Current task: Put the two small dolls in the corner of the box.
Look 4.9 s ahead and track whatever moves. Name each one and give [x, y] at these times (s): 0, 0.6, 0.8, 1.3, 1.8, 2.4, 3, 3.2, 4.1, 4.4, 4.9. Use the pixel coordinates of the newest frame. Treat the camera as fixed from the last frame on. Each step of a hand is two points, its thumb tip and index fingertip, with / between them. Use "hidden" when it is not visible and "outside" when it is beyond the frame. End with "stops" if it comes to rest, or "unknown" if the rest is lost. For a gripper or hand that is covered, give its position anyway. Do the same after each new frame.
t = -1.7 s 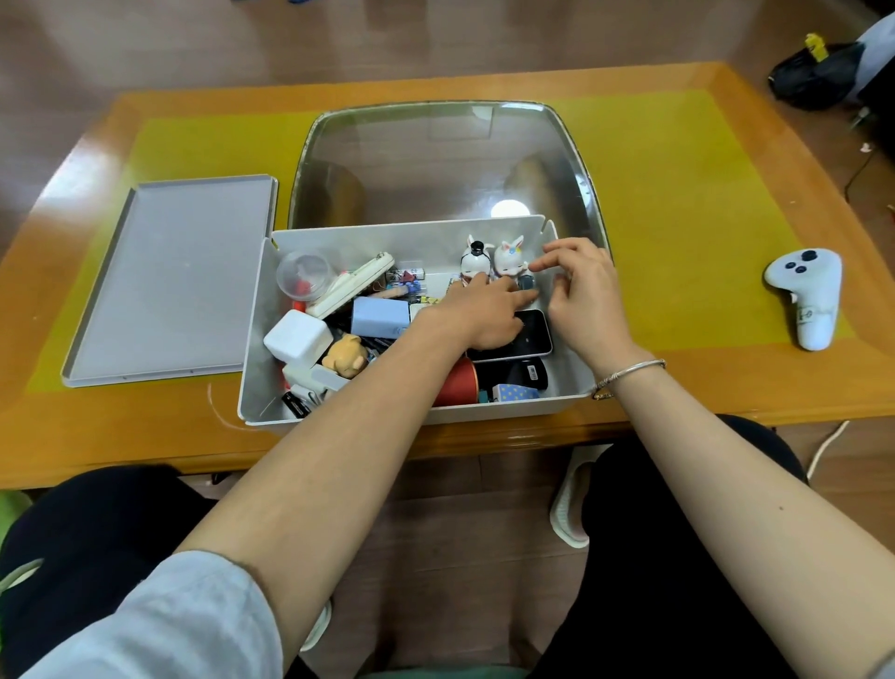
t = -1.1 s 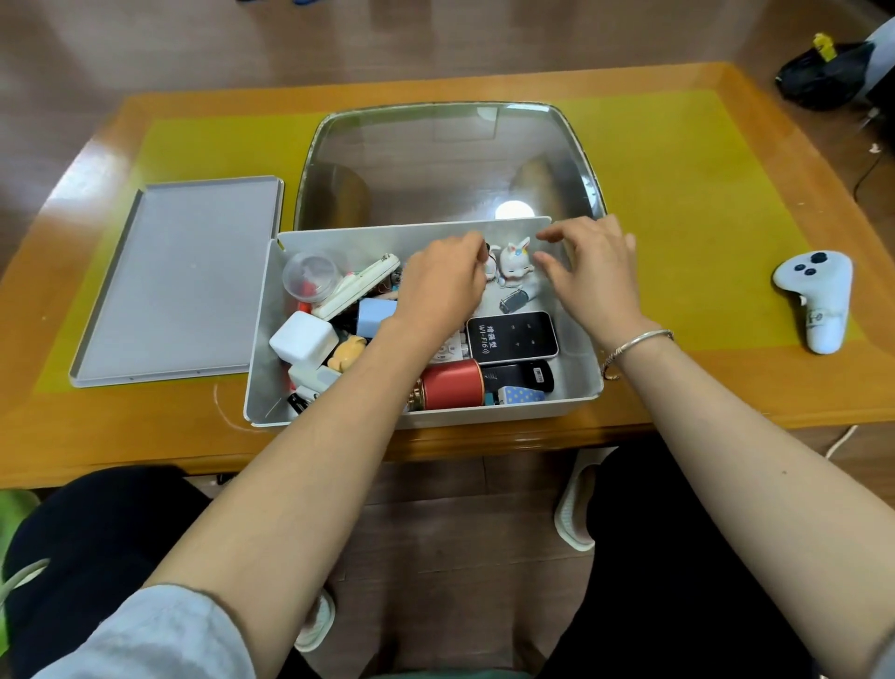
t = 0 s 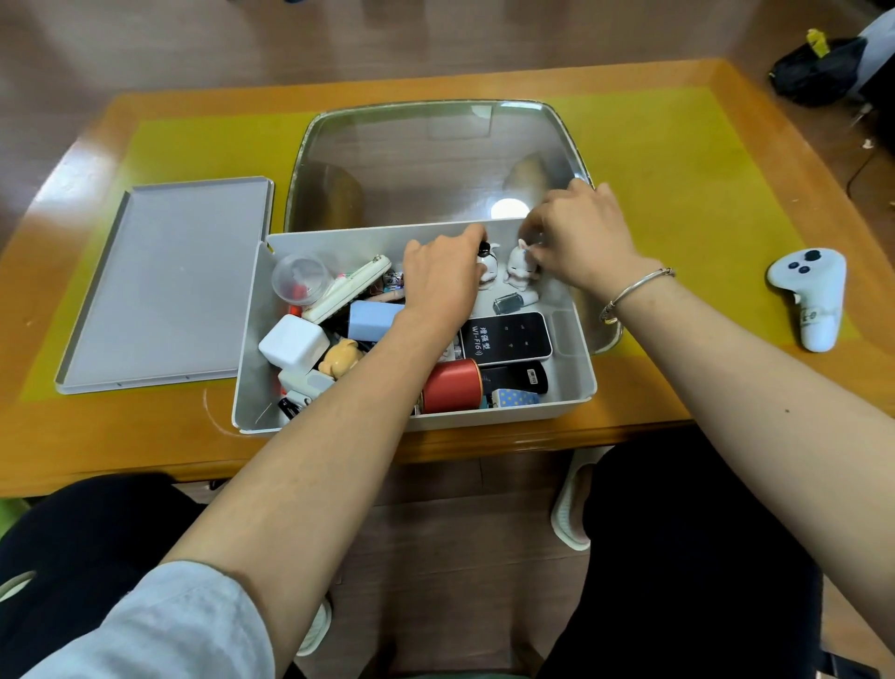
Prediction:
left hand: [476, 255]/[474, 239] [483, 254]/[476, 236] [484, 255]/[477, 237] [486, 254]/[480, 237] [482, 256]/[476, 234] [486, 257]/[480, 237] [494, 264]/[483, 265] [535, 316]/[515, 325] [555, 336]/[519, 306] [535, 302]/[510, 286] [459, 250]/[475, 234]

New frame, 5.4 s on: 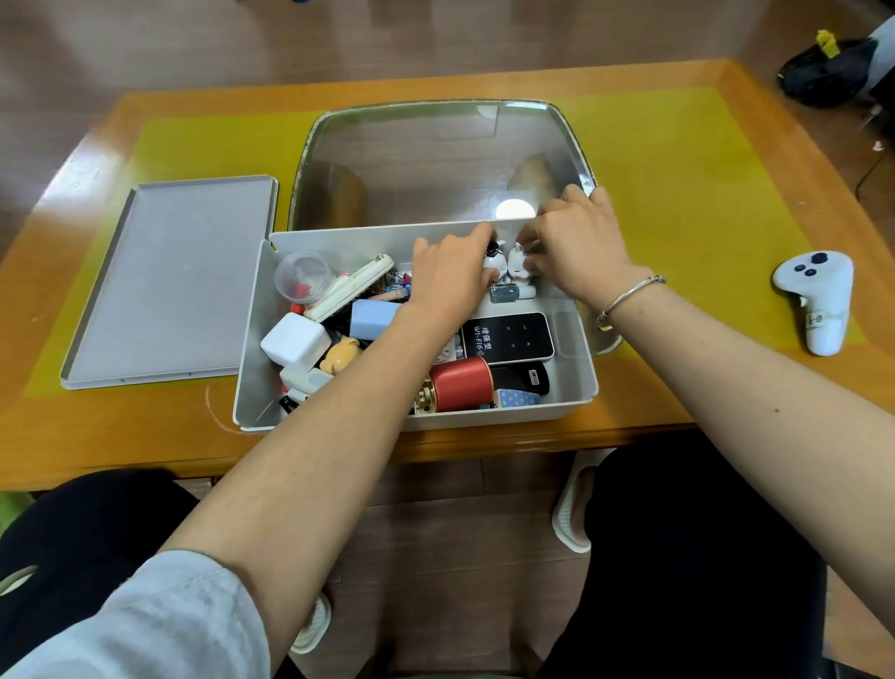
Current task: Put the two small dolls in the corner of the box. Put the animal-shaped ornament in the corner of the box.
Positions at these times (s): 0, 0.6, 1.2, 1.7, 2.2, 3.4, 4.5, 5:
cream remote control: [350, 286] [350, 286] [350, 286] [350, 286] [350, 286] [357, 282] [299, 289] [288, 293]
left hand: [493, 259]/[486, 236] [467, 257]/[488, 236] [500, 281]/[504, 280] [533, 326]/[528, 309] [520, 317]/[514, 292] [328, 300]/[317, 291] [260, 326]/[257, 313] [261, 330]/[251, 311]
right hand: [530, 251]/[522, 236] [534, 246]/[522, 235] [547, 246]/[548, 217] [549, 243]/[548, 223] [544, 242]/[546, 221] [425, 336]/[426, 310] [344, 354]/[340, 337] [352, 356]/[342, 346]

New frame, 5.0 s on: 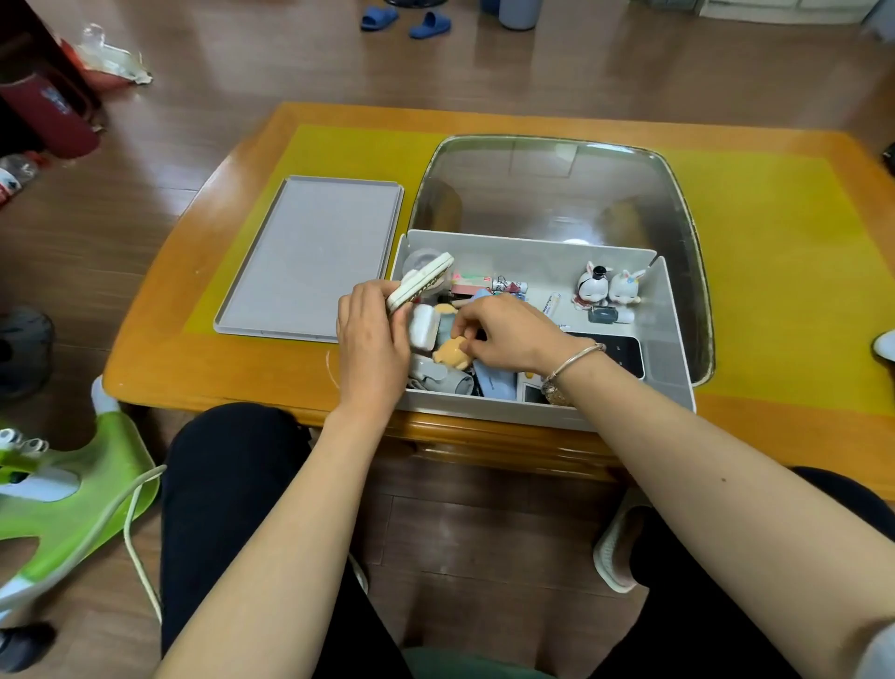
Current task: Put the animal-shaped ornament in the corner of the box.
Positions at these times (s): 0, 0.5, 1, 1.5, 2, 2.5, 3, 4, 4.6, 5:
orange and blue animal figurine: [450, 343] [446, 333] [517, 278] [613, 277] [613, 288] stops
cream remote control: [420, 281] [419, 284] [430, 296] [496, 364] stops
white remote with coloured buttons: [541, 342] [541, 342] [541, 342] [541, 342] [540, 373] [478, 385] hidden hidden hidden hidden
light blue charger block: [480, 297] [480, 297] [480, 297] [522, 296] [492, 307] [464, 316] [437, 326] [437, 326] hidden hidden
left hand: [401, 306]/[394, 290] [404, 311]/[400, 295] [397, 312]/[402, 291] [534, 301]/[535, 280] [571, 342]/[533, 318] [514, 344]/[504, 322] [580, 354]/[536, 325] [543, 325]/[544, 316] [524, 347]/[536, 348] [539, 318]/[520, 302]
right hand: [464, 344]/[455, 334] [425, 357]/[459, 328] [517, 294]/[532, 276] [614, 297]/[623, 273] [614, 303]/[626, 286] stops

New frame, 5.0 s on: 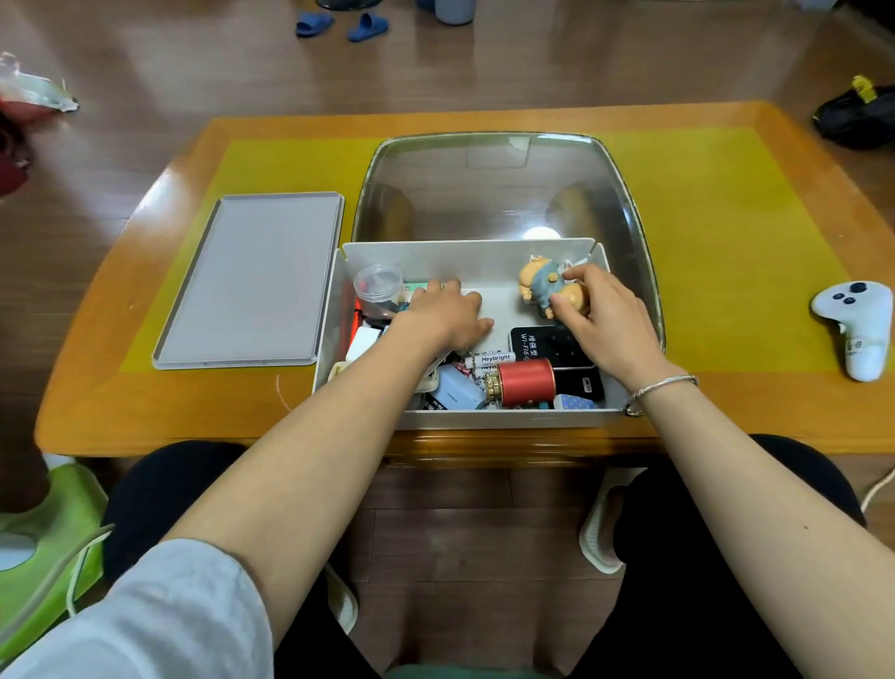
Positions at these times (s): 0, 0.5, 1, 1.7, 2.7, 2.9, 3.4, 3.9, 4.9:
orange and blue animal figurine: [550, 284] [548, 287] [553, 281] [529, 259] [481, 302] [482, 301] [488, 297] stops
cream remote control: [424, 379] [424, 379] [424, 379] [424, 379] [347, 361] [390, 388] stops
white remote with coloured buttons: hidden hidden [483, 332] [474, 335] [489, 339] [489, 339] [400, 327] [401, 333] [485, 347]
black device with silver rim: [548, 346] [548, 346] [548, 346] [548, 346] [548, 346] [548, 346] [548, 346] [548, 346] [531, 337]
left hand: [489, 316]/[471, 301] [459, 306]/[462, 313] [481, 344]/[495, 318] [452, 335]/[471, 306] [490, 344]/[472, 345] [491, 337]/[469, 334] [512, 340]/[483, 302] [523, 345]/[487, 302] [485, 326]/[480, 287]
right hand: [554, 298]/[566, 281] [553, 300]/[564, 282] [557, 292]/[570, 273] [537, 282]/[543, 249] [508, 305]/[499, 280] [519, 298]/[510, 284] [539, 328]/[503, 310] [538, 329]/[513, 302] [540, 348]/[543, 329]

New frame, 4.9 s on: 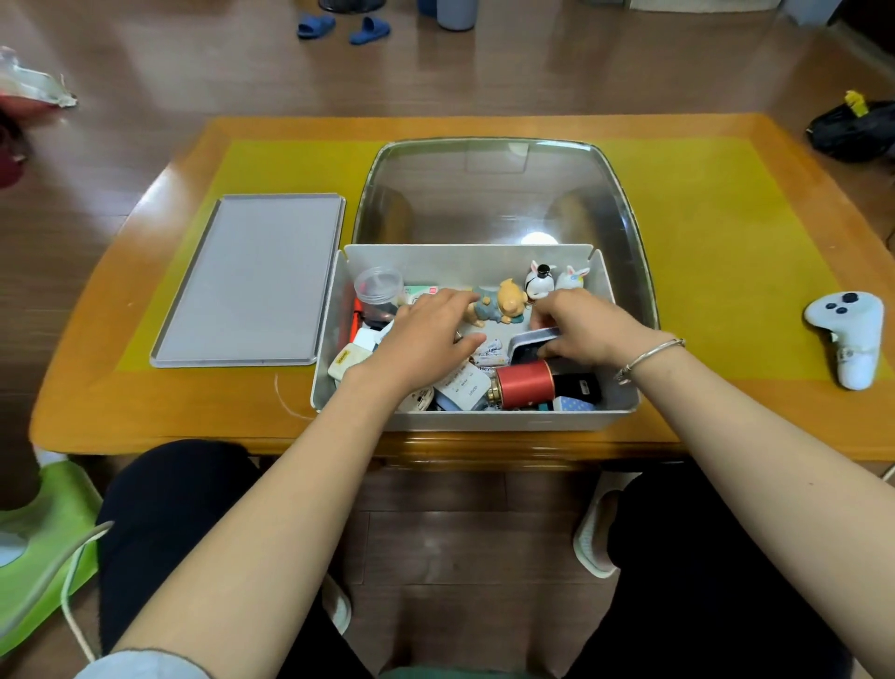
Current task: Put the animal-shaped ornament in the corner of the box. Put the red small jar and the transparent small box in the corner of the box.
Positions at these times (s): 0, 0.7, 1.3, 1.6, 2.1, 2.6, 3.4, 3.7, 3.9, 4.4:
white remote with coloured buttons: [484, 350] [441, 374] stops
black device with silver rim: [533, 340] [367, 347] [397, 358] [400, 367] [388, 355] [363, 342] [370, 299] stops
red jar with gold lid: [522, 385] [514, 381] [535, 332] [539, 336] [511, 376] stops
small transparent round box: [378, 290] [378, 290] [378, 290] [378, 290] [378, 290] [389, 286] [366, 268] [354, 265] [365, 264] [454, 307]
small green and pink carton: [420, 293] [420, 293] [420, 293] [420, 293] [420, 293] [420, 293] [417, 298] [420, 294] [457, 289] [549, 330]
left hand: [485, 330]/[480, 291] [339, 274]/[344, 298] [403, 309]/[391, 308] [413, 332]/[413, 333] [393, 312]/[388, 320] [404, 293]/[392, 274] [387, 280]/[365, 238] [372, 279]/[348, 233] [388, 277]/[352, 224] [478, 325]/[470, 274]
right hand: [538, 352]/[542, 333] [496, 400]/[490, 365] [526, 357]/[526, 306] [524, 361]/[525, 318] [421, 300]/[417, 293] [435, 356]/[433, 355] [430, 299]/[430, 293] [421, 296]/[415, 276] [457, 282]/[453, 274] [558, 298]/[553, 310]

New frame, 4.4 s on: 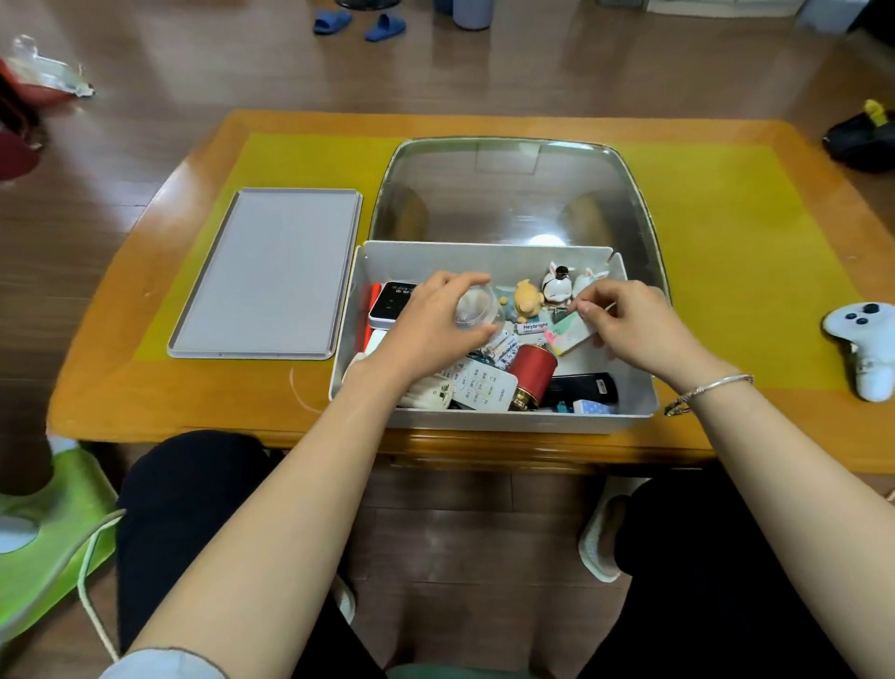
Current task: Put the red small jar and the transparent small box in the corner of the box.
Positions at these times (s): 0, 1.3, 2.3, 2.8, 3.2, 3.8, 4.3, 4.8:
black device with silver rim: [394, 302] [389, 292] [390, 299] [380, 300] [409, 288] [396, 272] [376, 299] [391, 299]
red jar with gold lid: [529, 375] [529, 375] [529, 375] [527, 373] [538, 301] [461, 255] [449, 264] [441, 275]
small transparent round box: [474, 307] [485, 327] stops
small green and pink carton: [568, 332] [474, 270] [461, 299] stops
left hand: [497, 325]/[490, 273] [459, 318]/[458, 315] [461, 316]/[463, 297] [452, 311]/[454, 302] [431, 304]/[429, 299] [419, 296]/[421, 287] [420, 321]/[414, 306] [425, 327]/[433, 318]
right hand: [578, 300]/[573, 312] [480, 263]/[474, 250] [516, 290]/[500, 288] [496, 372]/[544, 371] [523, 299]/[539, 276] [459, 254]/[480, 231] [445, 277]/[446, 237] [443, 293]/[437, 254]

